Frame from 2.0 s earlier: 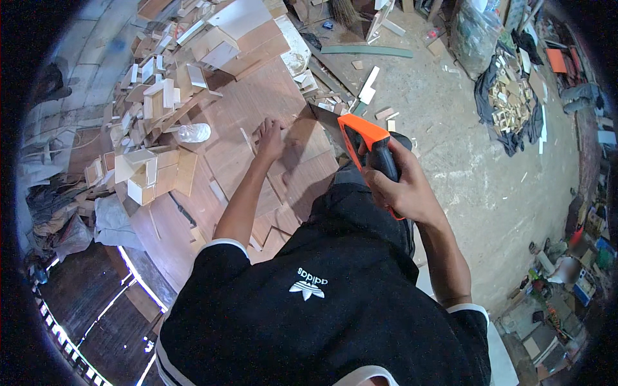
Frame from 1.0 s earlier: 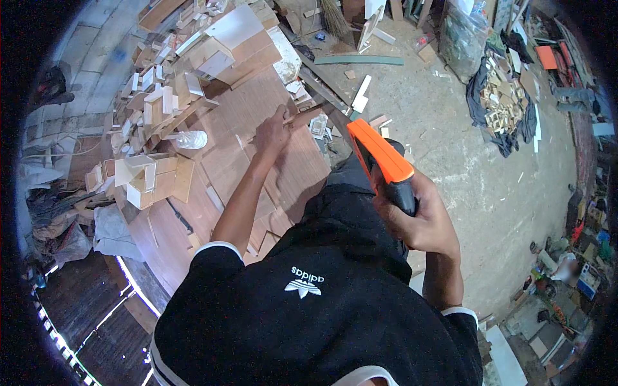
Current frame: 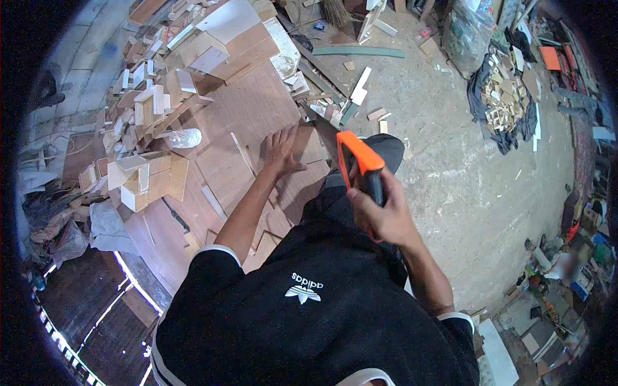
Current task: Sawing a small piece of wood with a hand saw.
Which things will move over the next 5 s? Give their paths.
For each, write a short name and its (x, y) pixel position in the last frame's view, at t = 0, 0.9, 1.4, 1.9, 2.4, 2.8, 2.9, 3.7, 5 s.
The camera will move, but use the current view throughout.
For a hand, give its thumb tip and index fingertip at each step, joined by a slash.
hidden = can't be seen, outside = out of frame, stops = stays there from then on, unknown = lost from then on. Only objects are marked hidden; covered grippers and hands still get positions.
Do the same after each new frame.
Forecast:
hand saw with orange and black handle: (345, 147) (327, 119) (323, 117) (356, 113) (327, 140) (328, 134) stops
small plywood piece: (304, 144) (306, 143) (304, 148) (305, 148) (302, 143) (300, 144) (298, 144) (299, 144) (298, 130)
left hand: (304, 168)/(293, 123) (305, 161)/(293, 132) (306, 169)/(295, 129) (305, 173)/(294, 147) (304, 164)/(292, 140) (304, 164)/(294, 124) (302, 165)/(292, 124) (304, 166)/(295, 126) (301, 125)/(293, 123)
right hand: (347, 195)/(350, 173) (334, 141)/(337, 133) (323, 132)/(328, 127) (350, 132)/(354, 127) (322, 161)/(327, 147) (323, 147)/(327, 140) (322, 148)/(326, 141) (320, 150)/(326, 143) (328, 176)/(334, 162)

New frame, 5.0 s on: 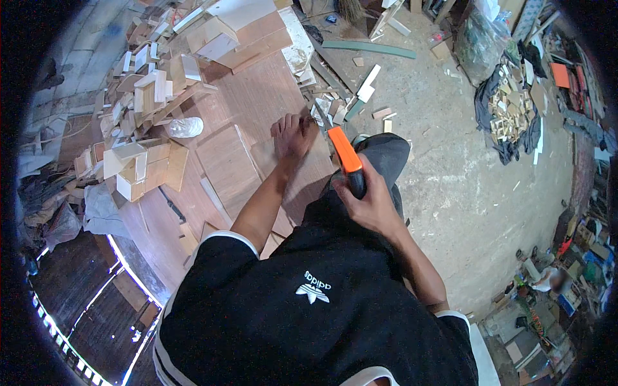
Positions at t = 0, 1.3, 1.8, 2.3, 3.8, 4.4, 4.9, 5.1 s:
hand saw with orange and black handle: (336, 137) (336, 152) (337, 155) (335, 159) (324, 152) (322, 150) (321, 130) (319, 154)
right hand: (336, 183)/(344, 168) (338, 210)/(346, 191) (343, 215)/(346, 194) (340, 216)/(342, 201) (326, 217)/(333, 194) (324, 211)/(325, 187) (327, 182)/(326, 169) (325, 210)/(322, 181)

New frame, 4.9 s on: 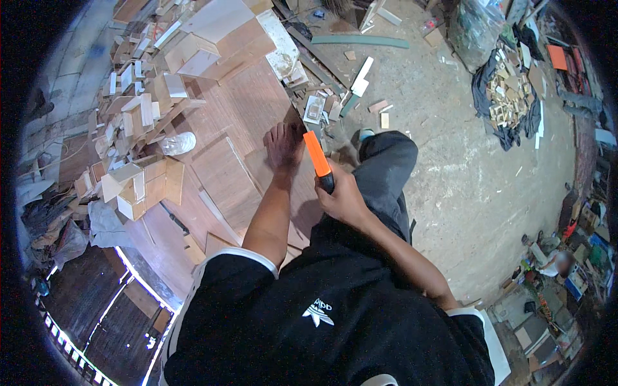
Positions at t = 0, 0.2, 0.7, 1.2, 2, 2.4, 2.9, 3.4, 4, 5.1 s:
hand saw with orange and black handle: (310, 139) (310, 166) (314, 152) (306, 143) (309, 168) (311, 171) (317, 161) (312, 158) (312, 143) (309, 147)
right hand: (321, 192)/(319, 179) (319, 221)/(314, 192) (321, 202)/(318, 181) (316, 193)/(314, 174) (321, 222)/(314, 197) (323, 231)/(316, 201) (323, 216)/(320, 196) (320, 207)/(321, 193) (321, 198)/(318, 176) (316, 203)/(311, 173)

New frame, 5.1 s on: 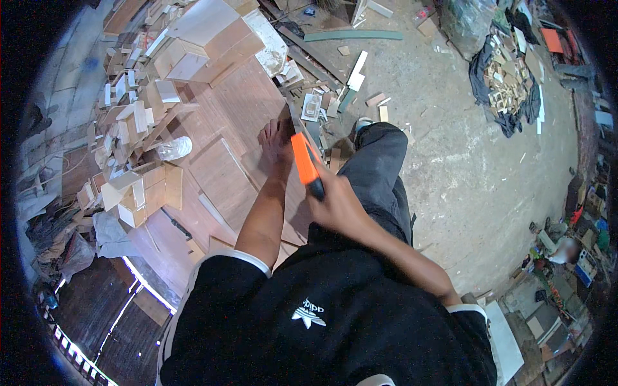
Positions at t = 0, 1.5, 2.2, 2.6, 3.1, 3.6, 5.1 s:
hand saw with orange and black handle: (299, 143) (299, 165) (293, 125) (296, 138) (296, 127) (292, 122) (289, 128)
right hand: (311, 201)/(303, 170) (317, 230)/(308, 194) (310, 171)/(305, 152) (312, 191)/(308, 168) (310, 173)/(305, 151) (304, 168)/(301, 146) (263, 96)/(272, 98)

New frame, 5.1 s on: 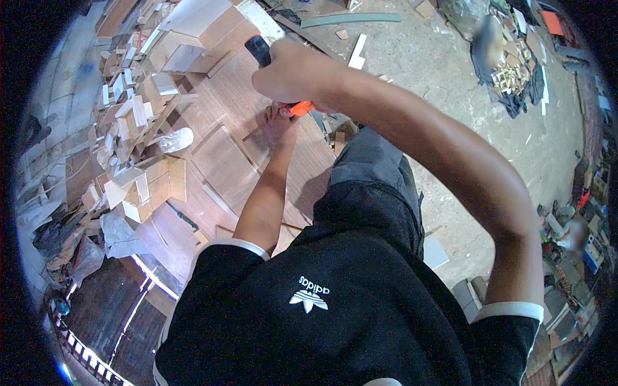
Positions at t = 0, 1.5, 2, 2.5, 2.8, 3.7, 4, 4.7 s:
hand saw with orange and black handle: (295, 104) (286, 92) (309, 144) (312, 148) (311, 147) (312, 145) (299, 129) (314, 145)
right hand: (267, 74)/(276, 77) (284, 109)/(287, 104) (324, 214)/(319, 180) (319, 225)/(320, 188) (324, 221)/(323, 190) (327, 210)/(325, 179) (314, 186)/(311, 151) (323, 209)/(323, 172)

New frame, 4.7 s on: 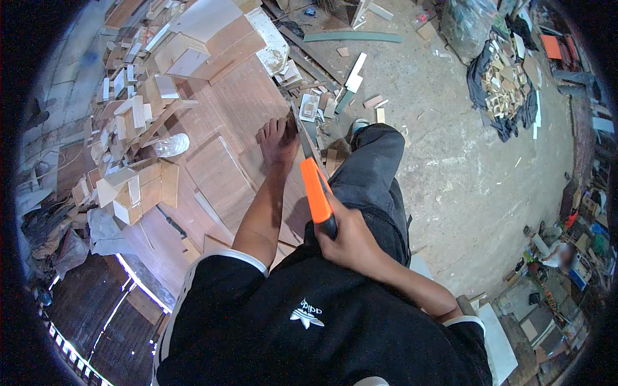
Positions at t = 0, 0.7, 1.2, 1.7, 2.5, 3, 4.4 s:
hand saw with orange and black handle: (309, 166) (299, 136) (307, 120) (297, 104) (286, 120) (295, 123) (318, 144)
right hand: (314, 228)/(316, 192) (305, 178)/(309, 165) (289, 99)/(295, 105) (295, 106)/(297, 104) (290, 150)/(293, 134) (305, 162)/(304, 149) (326, 194)/(325, 167)

